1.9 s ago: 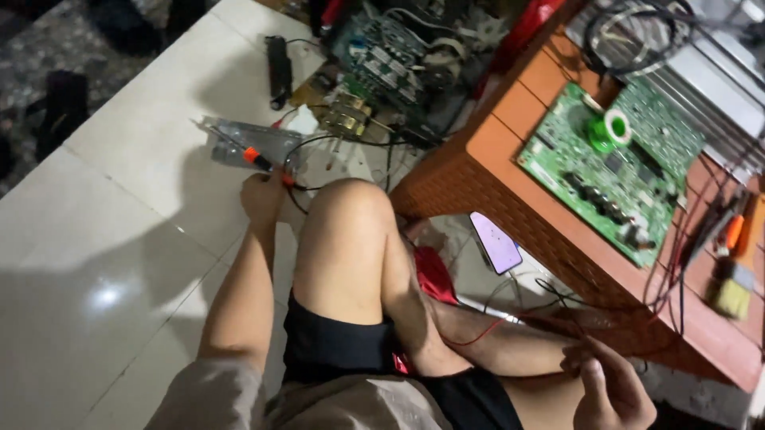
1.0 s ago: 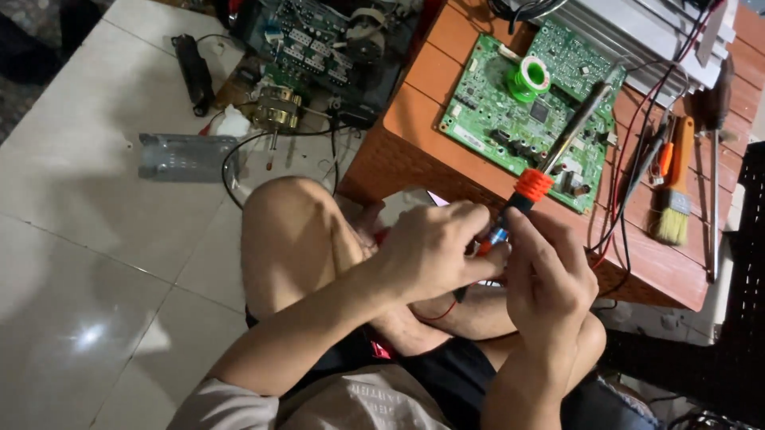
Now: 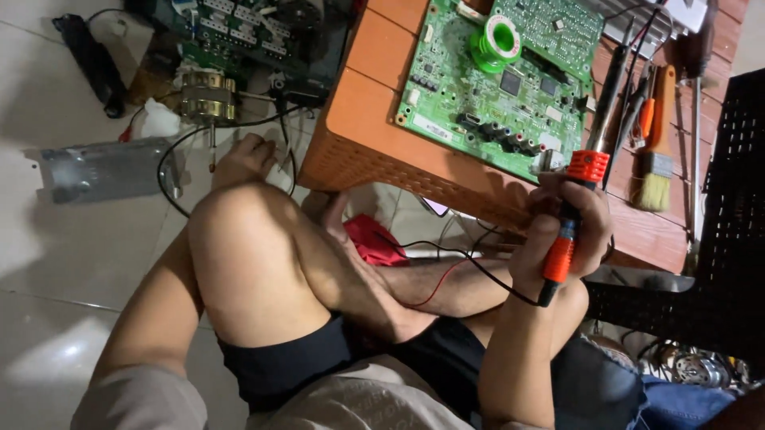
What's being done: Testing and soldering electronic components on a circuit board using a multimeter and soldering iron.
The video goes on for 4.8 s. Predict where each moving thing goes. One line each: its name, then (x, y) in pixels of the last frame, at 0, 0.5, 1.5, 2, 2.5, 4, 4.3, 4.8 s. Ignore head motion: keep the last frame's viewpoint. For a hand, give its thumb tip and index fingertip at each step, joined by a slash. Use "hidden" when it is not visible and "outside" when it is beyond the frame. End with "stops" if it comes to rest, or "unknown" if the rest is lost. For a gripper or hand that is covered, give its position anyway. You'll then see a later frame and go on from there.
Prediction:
orange and black soldering iron: (587, 168) (577, 166) (586, 162) (615, 43) (607, 57) (552, 80) (603, 63) (568, 82)
left hand: (278, 159)/(277, 145) (275, 161)/(271, 153) (218, 95)/(206, 84) (538, 95)/(528, 93) (544, 142)/(536, 149) (459, 32)/(470, 64) (425, 13)/(446, 34) (523, 113)/(517, 128)
right hand: (543, 220)/(566, 190) (536, 214)/(555, 187) (557, 210)/(569, 183) (567, 125)/(594, 94) (554, 118)/(589, 97) (534, 123)/(514, 110) (561, 103)/(550, 96) (541, 124)/(528, 125)

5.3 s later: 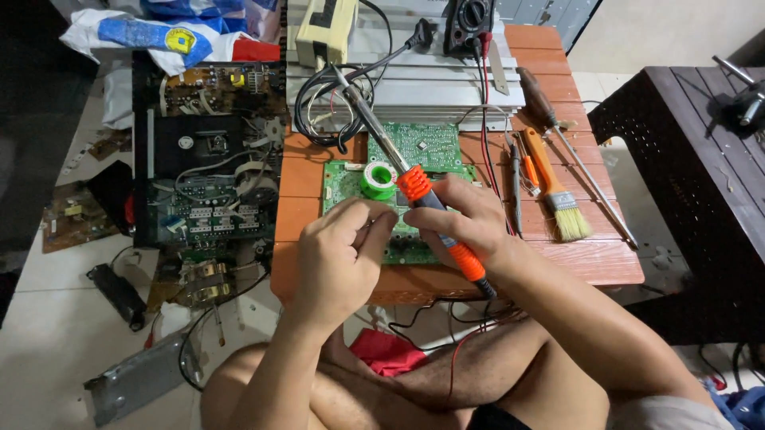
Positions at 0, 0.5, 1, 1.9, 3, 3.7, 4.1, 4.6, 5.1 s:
orange and black soldering iron: (415, 184) (489, 152) (505, 188) (489, 214) (489, 221) stops
left hand: (389, 212)/(398, 219) (338, 198)/(337, 203) (359, 204)/(356, 203) (361, 207)/(362, 204) (363, 207)/(364, 203) (364, 207)/(366, 202) (366, 207)/(369, 202) stops
right hand: (417, 214)/(401, 218) (528, 166)/(515, 137) (550, 190)/(538, 185) (529, 211)/(514, 206) (523, 232)/(511, 216) stops

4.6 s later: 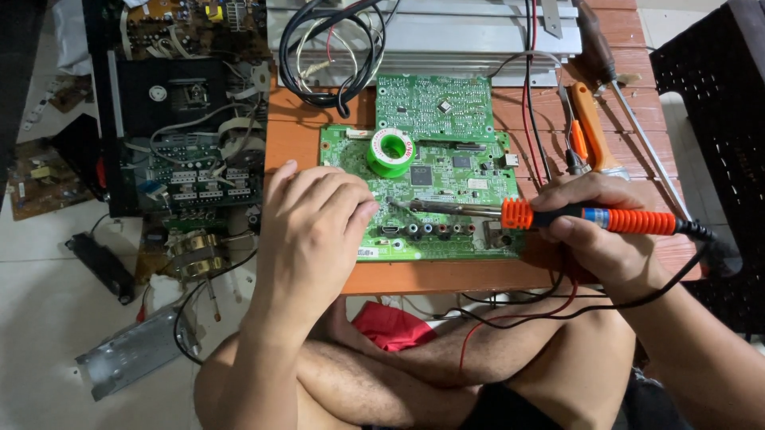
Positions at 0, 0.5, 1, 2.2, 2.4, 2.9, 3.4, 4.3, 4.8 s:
left hand: (370, 201)/(371, 199) (370, 198)/(371, 194) (370, 198)/(371, 193) (368, 197)/(369, 196) (368, 197)/(369, 196) (368, 191)/(365, 191) (364, 197)/(362, 197) (368, 199)/(367, 198) (357, 189)/(350, 187)
right hand: (559, 231)/(545, 209) (561, 228)/(546, 206) (565, 224)/(546, 203) (562, 223)/(543, 205) (565, 221)/(547, 204) (576, 218)/(557, 200) (571, 220)/(553, 201) (562, 225)/(543, 208) (559, 223)/(543, 208)

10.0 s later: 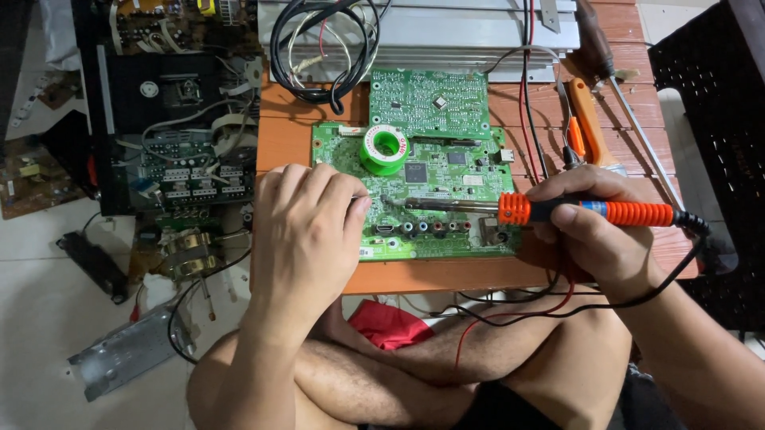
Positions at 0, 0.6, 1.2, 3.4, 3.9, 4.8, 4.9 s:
right hand: (562, 218)/(543, 203) (570, 214)/(549, 198) (562, 216)/(540, 203) (573, 208)/(552, 193) (570, 204)/(551, 190) stops

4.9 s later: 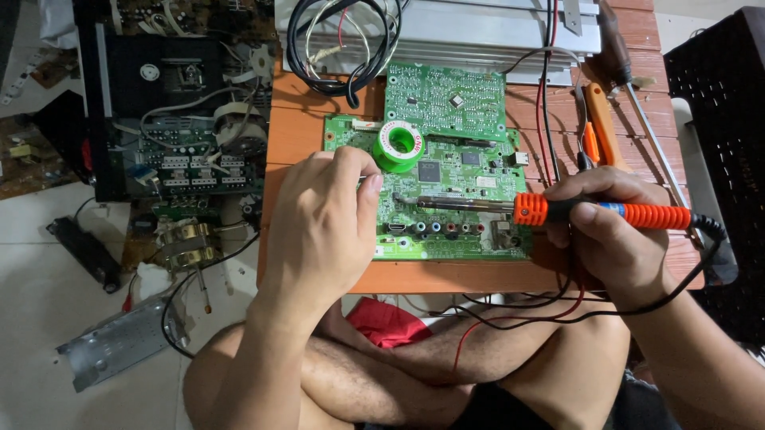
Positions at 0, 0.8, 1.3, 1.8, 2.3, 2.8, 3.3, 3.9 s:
left hand: (373, 176)/(369, 176) (374, 176)/(370, 178) (382, 193)/(380, 194) stops
right hand: (582, 215)/(560, 197) (585, 207)/(565, 195) (589, 207)/(566, 195) (590, 207)/(569, 195) (595, 208)/(569, 195) (591, 211)/(571, 196) (594, 203)/(569, 194) (599, 201)/(571, 190)

